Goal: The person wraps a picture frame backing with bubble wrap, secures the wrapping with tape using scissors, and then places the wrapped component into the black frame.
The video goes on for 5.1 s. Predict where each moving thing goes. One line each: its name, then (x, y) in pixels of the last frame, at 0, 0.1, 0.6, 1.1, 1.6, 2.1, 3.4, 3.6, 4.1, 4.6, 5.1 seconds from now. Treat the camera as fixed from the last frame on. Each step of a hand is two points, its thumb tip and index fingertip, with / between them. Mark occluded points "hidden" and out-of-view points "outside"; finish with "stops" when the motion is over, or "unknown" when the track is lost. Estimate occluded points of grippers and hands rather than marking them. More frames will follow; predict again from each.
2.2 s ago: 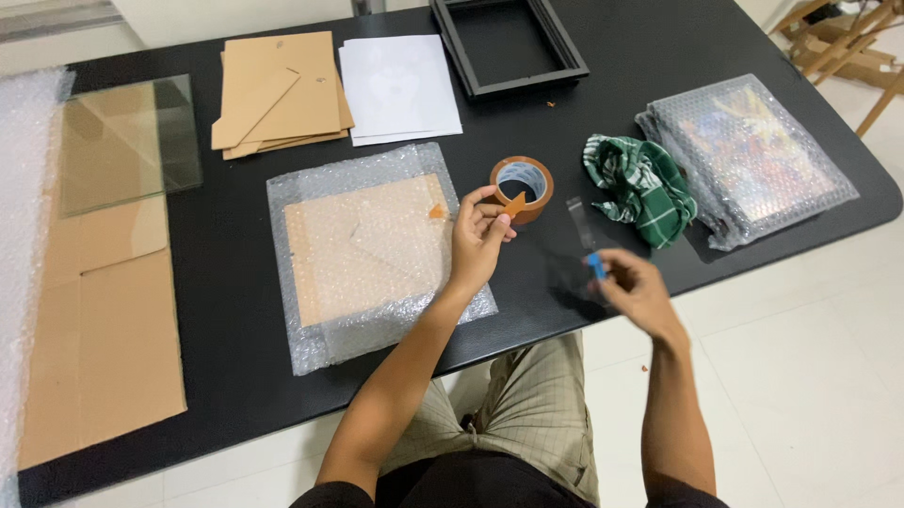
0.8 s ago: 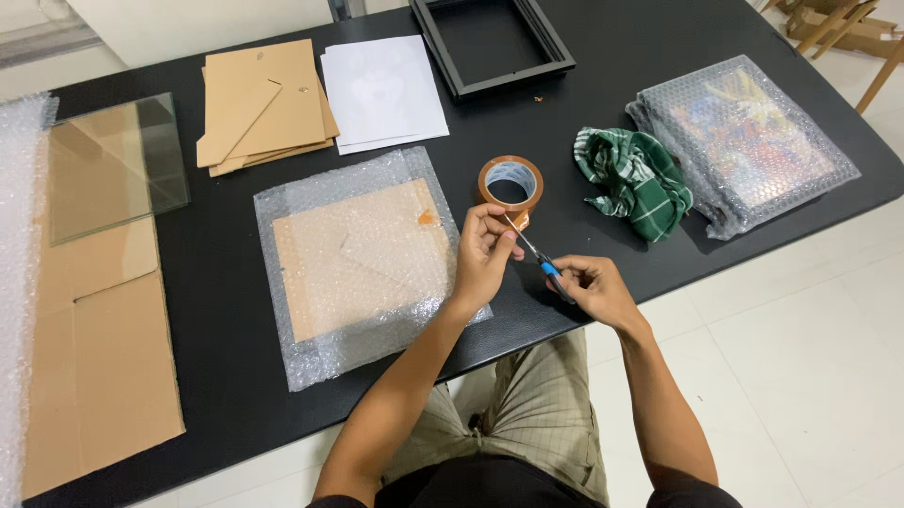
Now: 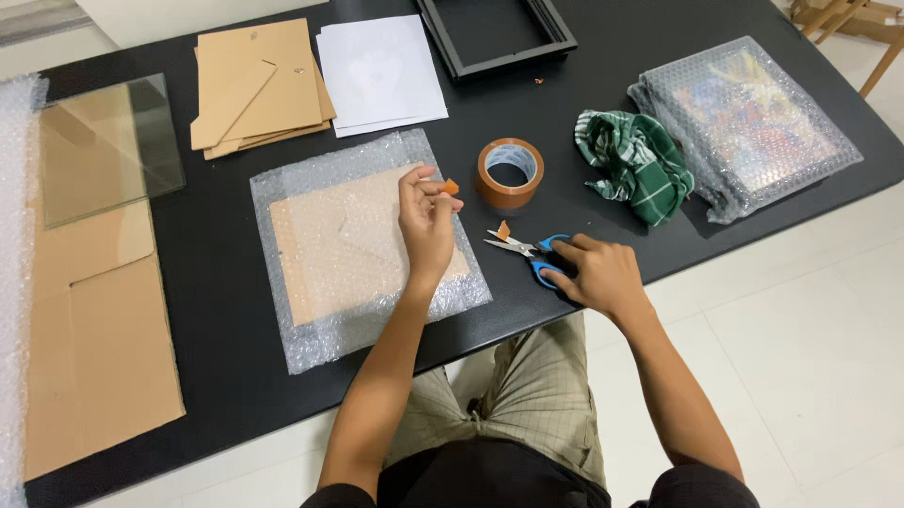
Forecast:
small piece of brown tape: (449, 186) (458, 196) (472, 242) (424, 275) (379, 307) (371, 277) (369, 257) (368, 244) (371, 269) (375, 293) (372, 295)
left hand: (442, 198)/(431, 173) (449, 209)/(440, 182) (462, 256)/(457, 222) (399, 315)/(390, 302) (387, 320)/(382, 316) (371, 314)/(373, 310) (375, 310)/(374, 309) (371, 308)/(372, 309) (370, 304)/(371, 299) stops
right hand: (545, 271)/(553, 248) (546, 275)/(555, 248) (481, 241)/(484, 227) (419, 313)/(419, 298) (397, 331)/(385, 312) (395, 311)/(375, 279) (390, 312)/(365, 263) (391, 306)/(365, 250) (380, 283)/(374, 281) (378, 285)/(375, 290) (376, 297)/(376, 298)

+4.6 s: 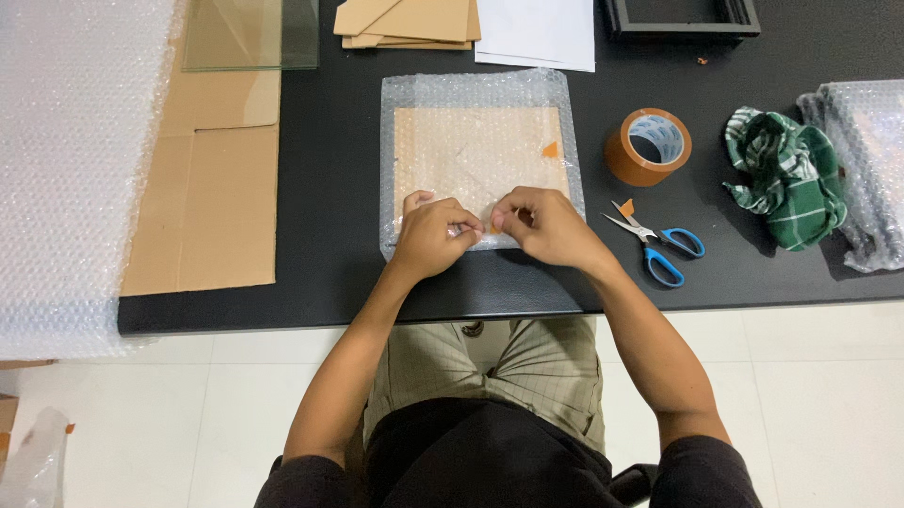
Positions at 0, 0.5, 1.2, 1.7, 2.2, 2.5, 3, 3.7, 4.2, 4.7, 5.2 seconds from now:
small piece of brown tape: (627, 207) (627, 207) (627, 207) (627, 207) (627, 207) (627, 207) (627, 207) (624, 222) (621, 232) (646, 227) (606, 194)
left hand: (475, 238)/(482, 231) (474, 236)/(480, 230) (478, 237)/(478, 230) (477, 240)/(479, 231) (486, 242)/(481, 231) (487, 241)/(484, 234) (504, 223)/(492, 218) (597, 228)/(598, 220) (619, 219)/(617, 220) (642, 218)/(638, 220) (600, 195)/(601, 193)
right hand: (499, 219)/(493, 224) (491, 231)/(489, 232) (493, 230)/(491, 225) (490, 225)/(495, 217) (506, 206)/(505, 205) (511, 240)/(511, 236) (666, 213)/(662, 208) (625, 233)/(626, 222) (648, 238)/(643, 214) (649, 235)/(650, 211) (606, 203)/(610, 192)

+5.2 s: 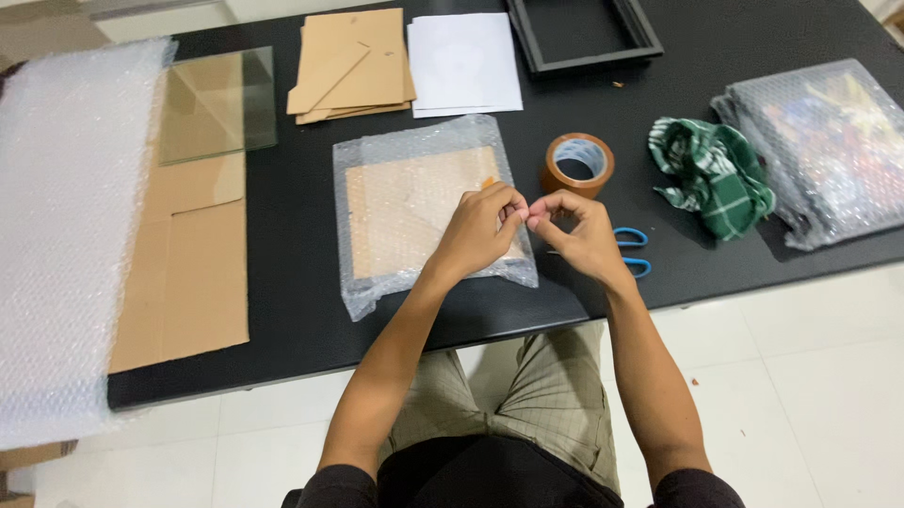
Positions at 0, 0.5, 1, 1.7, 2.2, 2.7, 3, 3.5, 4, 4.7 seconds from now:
bubble-wrapped frame with brown backing: (428, 210) (428, 210) (428, 210) (428, 203) (410, 213) (404, 214) (426, 220) (419, 219) (420, 217) (406, 206)
small piece of brown tape: (441, 264) (441, 264) (441, 264) (439, 258) (463, 238) hidden hidden hidden (467, 161) (419, 142)
small piece of brown tape: (527, 214) (486, 188) (447, 164) hidden hidden hidden hidden hidden hidden hidden
left hand: (523, 217)/(523, 215) (438, 157)/(437, 149) (444, 172)/(444, 156) (413, 133)/(413, 114) (358, 167)/(353, 162) (332, 198)/(310, 188) (359, 233)/(318, 211) (396, 254)/(391, 210) (395, 254)/(389, 211) (329, 225)/(318, 205)
right hand: (530, 223)/(531, 212) (472, 167)/(467, 149) (454, 160)/(449, 156) (434, 253)/(473, 193) (462, 239)/(499, 172) (464, 206)/(512, 146) (483, 169)/(507, 102) (400, 182)/(423, 129) (370, 174)/(396, 115) (420, 262)/(439, 192)

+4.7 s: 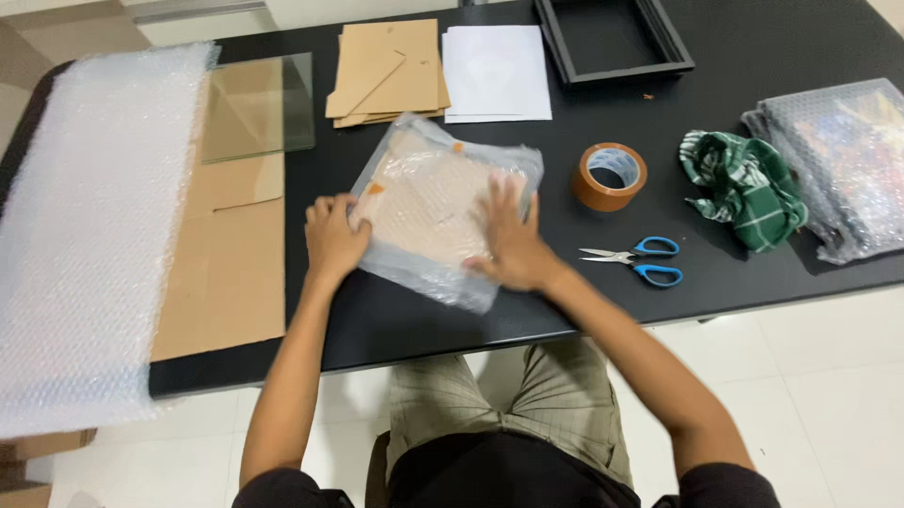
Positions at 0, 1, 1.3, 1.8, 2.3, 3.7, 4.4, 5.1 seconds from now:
small piece of brown tape: (458, 147) (425, 157) stops
small piece of brown tape: hidden (459, 263) (470, 251) (469, 239) (468, 227) (466, 268) stops
left hand: (365, 225)/(355, 206) (464, 299)/(453, 301) (458, 283)/(457, 284) (463, 276)/(455, 275) (455, 265)/(453, 274) (453, 268)/(451, 270) (455, 267)/(452, 269) (451, 262)/(461, 267)
right hand: (458, 263)/(476, 195) (479, 293)/(472, 285) (481, 291)/(477, 279) (478, 272)/(477, 264) (476, 274)/(466, 226) (464, 258)/(429, 237) (464, 260)/(428, 229) (470, 279)/(469, 276)

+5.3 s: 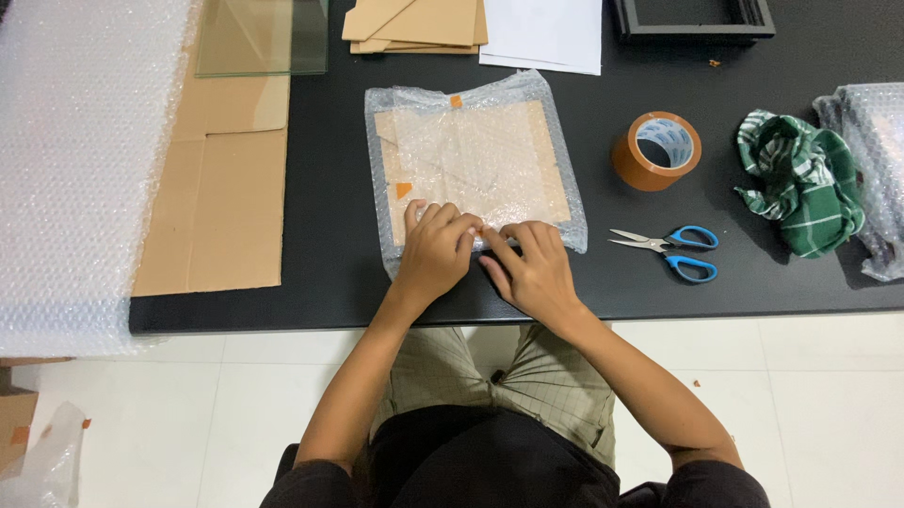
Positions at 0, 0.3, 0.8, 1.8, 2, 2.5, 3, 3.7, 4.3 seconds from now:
left hand: (470, 228)/(480, 233) (477, 239)/(466, 229) (477, 243)/(468, 226) (444, 237)/(432, 212) (401, 201)/(390, 178) (477, 168)/(465, 126) (419, 167)/(400, 122) (464, 196)/(460, 146) (594, 185)/(608, 159)
right hand: (484, 255)/(485, 233) (478, 260)/(487, 233) (475, 262)/(491, 218) (509, 243)/(536, 199) (532, 254)/(560, 188) (467, 194)/(479, 137) (492, 174)/(513, 132) (483, 173)/(496, 128) (625, 181)/(634, 157)

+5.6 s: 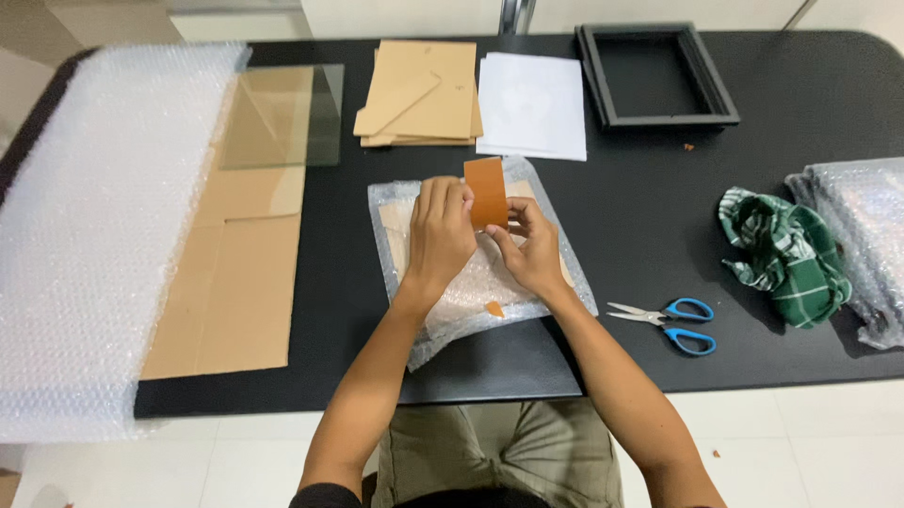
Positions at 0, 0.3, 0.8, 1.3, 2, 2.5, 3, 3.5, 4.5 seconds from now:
blue-handled scissors: (662, 319) (662, 319) (662, 319) (662, 319) (662, 319) (662, 319) (662, 319) (662, 319) (730, 295)
roll of brown tape: (486, 193) (483, 212) (496, 219) (502, 213) (500, 228) (544, 238) (640, 272) (647, 270) (661, 282)
left hand: (467, 196)/(468, 204) (459, 207)/(466, 216) (486, 219)/(489, 222) (490, 233)/(489, 233) (498, 233)/(494, 236) (540, 214)/(539, 215) (643, 233)/(643, 234) (668, 230)/(661, 241) (672, 281)/(679, 259)
right hand: (488, 225)/(499, 206) (490, 225)/(519, 190) (496, 219)/(499, 224) (501, 229)/(498, 231) (511, 230)/(513, 231) (564, 212)/(565, 217) (670, 244)/(669, 246) (732, 260)/(751, 234) (757, 332)/(760, 299)

